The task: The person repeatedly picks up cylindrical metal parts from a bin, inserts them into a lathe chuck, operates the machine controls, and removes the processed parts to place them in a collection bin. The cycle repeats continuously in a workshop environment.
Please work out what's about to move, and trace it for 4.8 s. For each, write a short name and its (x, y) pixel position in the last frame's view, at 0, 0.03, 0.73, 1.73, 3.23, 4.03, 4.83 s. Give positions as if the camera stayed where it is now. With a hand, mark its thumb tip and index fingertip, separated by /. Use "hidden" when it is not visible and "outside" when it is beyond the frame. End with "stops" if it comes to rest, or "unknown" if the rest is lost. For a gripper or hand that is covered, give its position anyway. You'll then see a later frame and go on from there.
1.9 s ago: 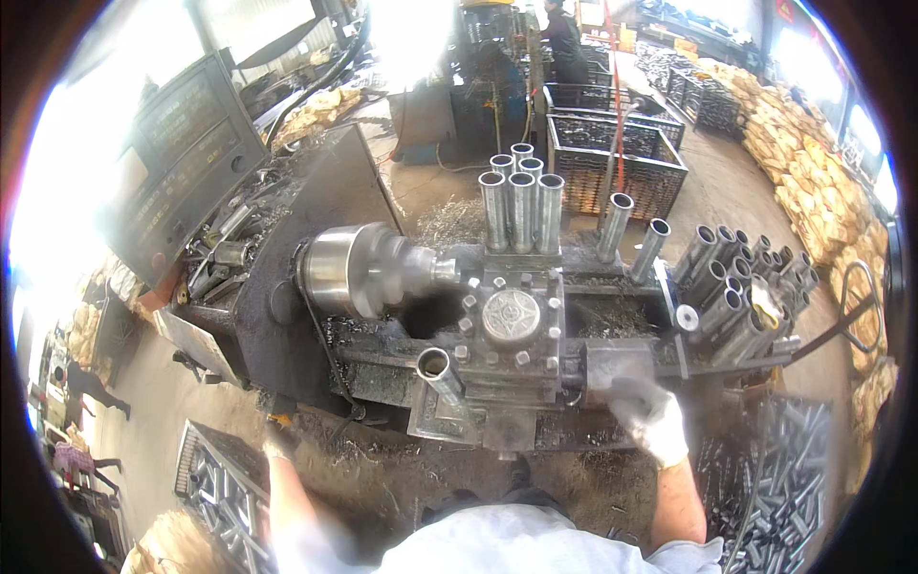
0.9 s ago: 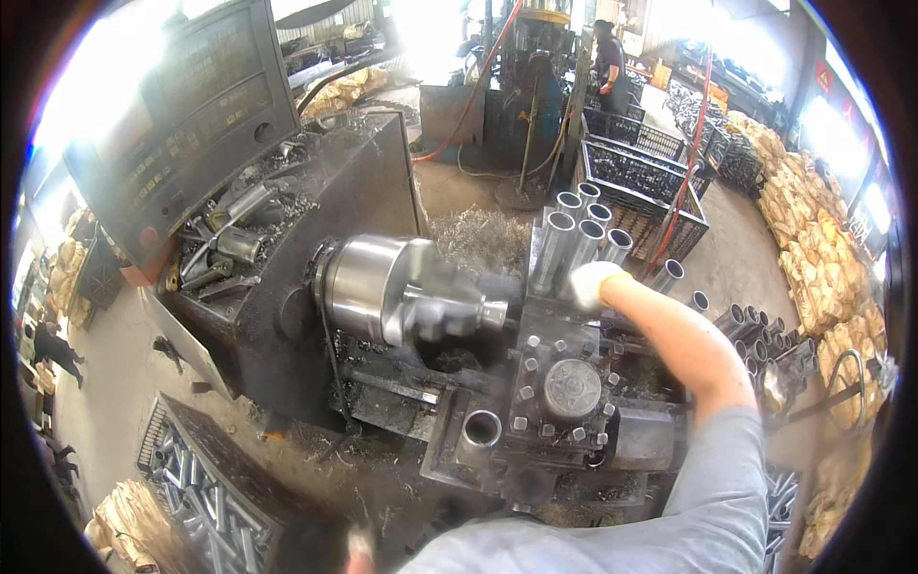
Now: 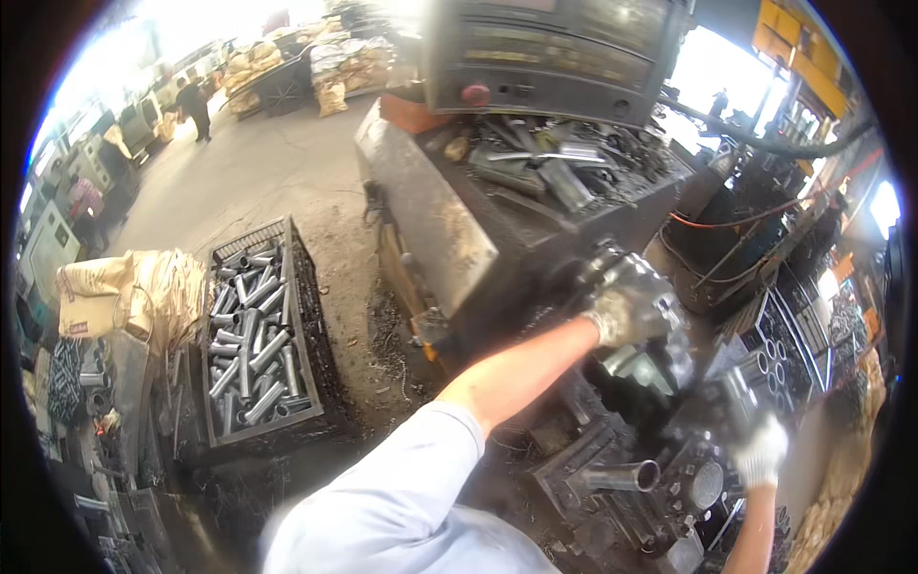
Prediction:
flared steel tube: (740, 395) (739, 399) (552, 497) (630, 541) stops
flared steel tube: (620, 476) (620, 476) (620, 476) (542, 415) (677, 385) (687, 389) (687, 389)
split metal clamping sleeve: (737, 390) (737, 395) (516, 466) (519, 409) (661, 368) hidden hidden
left hand: (665, 330)/(660, 290) (663, 338)/(663, 290) (521, 434)/(537, 451) (529, 355)/(559, 390) (395, 341)/(401, 361) (407, 313)/(389, 298) (484, 449)/(493, 441)
right hand: (727, 436)/(752, 412) (731, 437)/(758, 409) (513, 520)/(533, 493) (555, 466)/(570, 460) (663, 413)/(675, 408) (740, 486)/(758, 466) outside/(624, 571)

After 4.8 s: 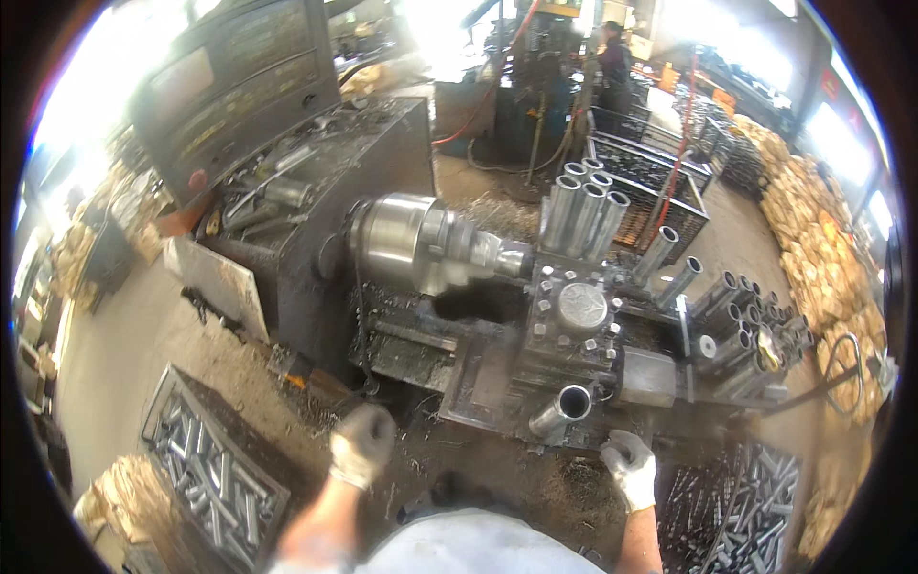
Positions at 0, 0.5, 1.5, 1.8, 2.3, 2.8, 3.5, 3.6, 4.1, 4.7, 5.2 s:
flared steel tube: (559, 410) (490, 461) hidden hidden hidden hidden hidden hidden hidden hidden hidden
left hand: (384, 425)/(384, 414) outside outside outside unknown
right hand: (608, 452)/(613, 436) (497, 450)/(496, 439) outside outside unknown

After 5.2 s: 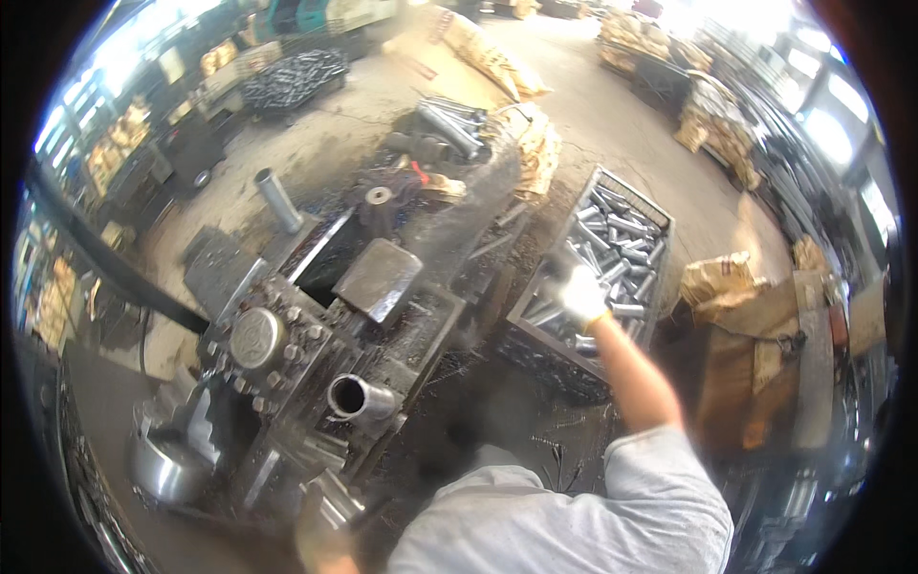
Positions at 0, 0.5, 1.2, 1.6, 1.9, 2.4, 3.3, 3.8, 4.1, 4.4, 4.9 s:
flared steel tube: (361, 399) (318, 512) (255, 457) (179, 277) (208, 344) (226, 353) (204, 372) (204, 372) hidden hidden hidden
split metal clamping sleeve: (336, 501) (331, 497) (293, 463) (209, 283) (220, 337) (235, 346) hidden hidden hidden hidden hidden
left hand: (309, 484)/(320, 470) (294, 490)/(315, 469) (231, 380)/(216, 371) (162, 280)/(161, 279) (196, 471)/(195, 467) outside (104, 488)/(73, 479) (228, 509)/(214, 508) (625, 567)/(622, 561) (729, 374)/(721, 367) (709, 377)/(712, 372)
right hand: (539, 284)/(543, 259) (356, 483)/(322, 458) (316, 508)/(287, 462) (215, 345)/(180, 270) (240, 323)/(221, 312) (260, 336)/(254, 322) (327, 462)/(300, 459) (364, 509)/(344, 511) (417, 561)/(410, 563) outside outside

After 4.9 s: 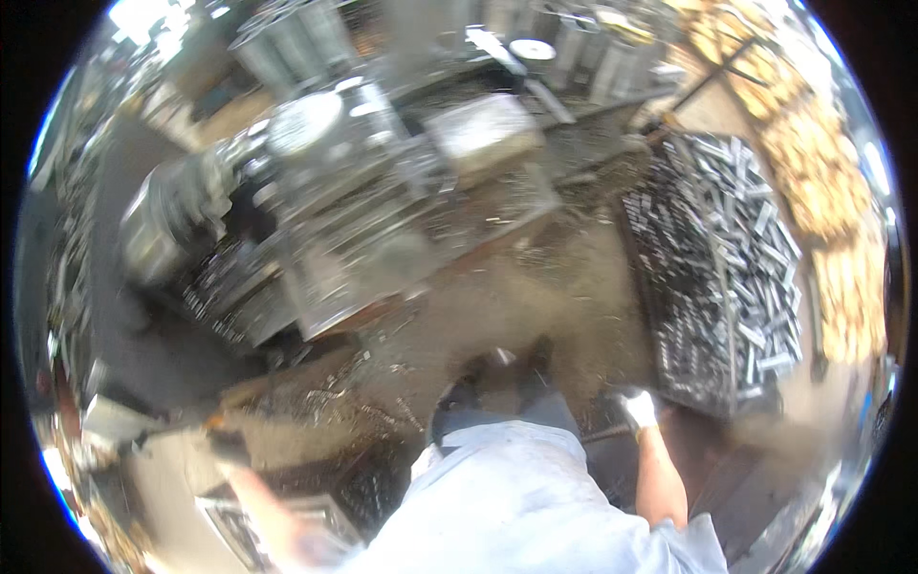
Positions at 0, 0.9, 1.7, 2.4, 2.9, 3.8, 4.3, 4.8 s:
flared steel tube: hidden (715, 243) (695, 222) (452, 437) (588, 279) (474, 382) (219, 331) (262, 254)
flared steel tube: hidden hidden hidden hidden (683, 261) (750, 217) (503, 241) (381, 240)
left hand: (232, 434)/(226, 432) (688, 274)/(681, 268) (678, 257)/(657, 232) (454, 453)/(419, 448) (581, 316)/(547, 295) (485, 394)/(452, 407) (281, 318)/(284, 313) (273, 269)/(232, 246)
right hand: (613, 396)/(613, 391) (704, 254)/(705, 259) (679, 247)/(672, 256) (696, 244)/(690, 249) (673, 256)/(671, 268) (739, 204)/(741, 207) (496, 283)/(472, 243) (418, 174)/(398, 147)

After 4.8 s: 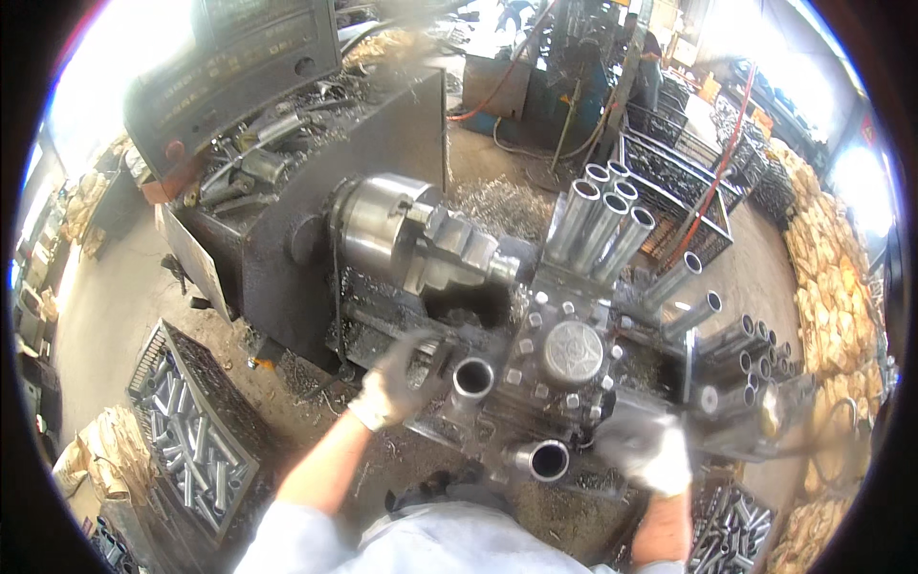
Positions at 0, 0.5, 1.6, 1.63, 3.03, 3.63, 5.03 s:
flared steel tube: (501, 265) (504, 267) (501, 267) (502, 268) (439, 435) (463, 440) (541, 455)
flared steel tube: (536, 461) (536, 461) (536, 461) (536, 461) (536, 461) (556, 457) (522, 250)
split metal clamping sleeve: hidden hidden hidden hidden (407, 427) (432, 409) (538, 253)
left hand: (443, 372)/(434, 323) (405, 240)/(400, 195) (408, 237)/(399, 193) (408, 237)/(398, 194) (395, 397)/(419, 401) (488, 463)/(481, 422) (452, 334)/(450, 311)
right hand: (591, 443)/(596, 411) (499, 285)/(507, 277) (510, 290)/(515, 267) (509, 291)/(517, 272) (425, 473)/(435, 454) (517, 461)/(541, 437) (554, 281)/(552, 226)

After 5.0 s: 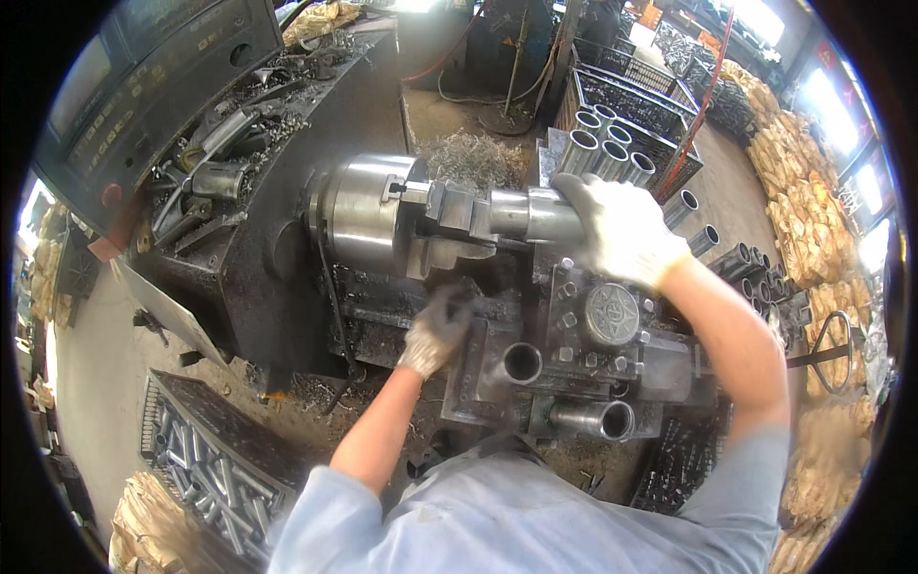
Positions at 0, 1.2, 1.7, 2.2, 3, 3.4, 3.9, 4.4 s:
flared steel tube: (592, 419) (592, 419) (592, 419) (592, 419) (453, 506) outside outside hidden
flared steel tube: (534, 215) (512, 236) (512, 236) (512, 236) hidden hidden hidden hidden
left hand: (465, 311)/(457, 287) (261, 396)/(271, 404) (197, 343)/(170, 327) (209, 242)/(188, 211) (412, 567)/(403, 560) outside outside outside
right hand: (575, 244)/(564, 187) (637, 248)/(637, 215) (691, 388)/(698, 371) (656, 448)/(664, 431) (446, 502)/(446, 487) outside outside unknown

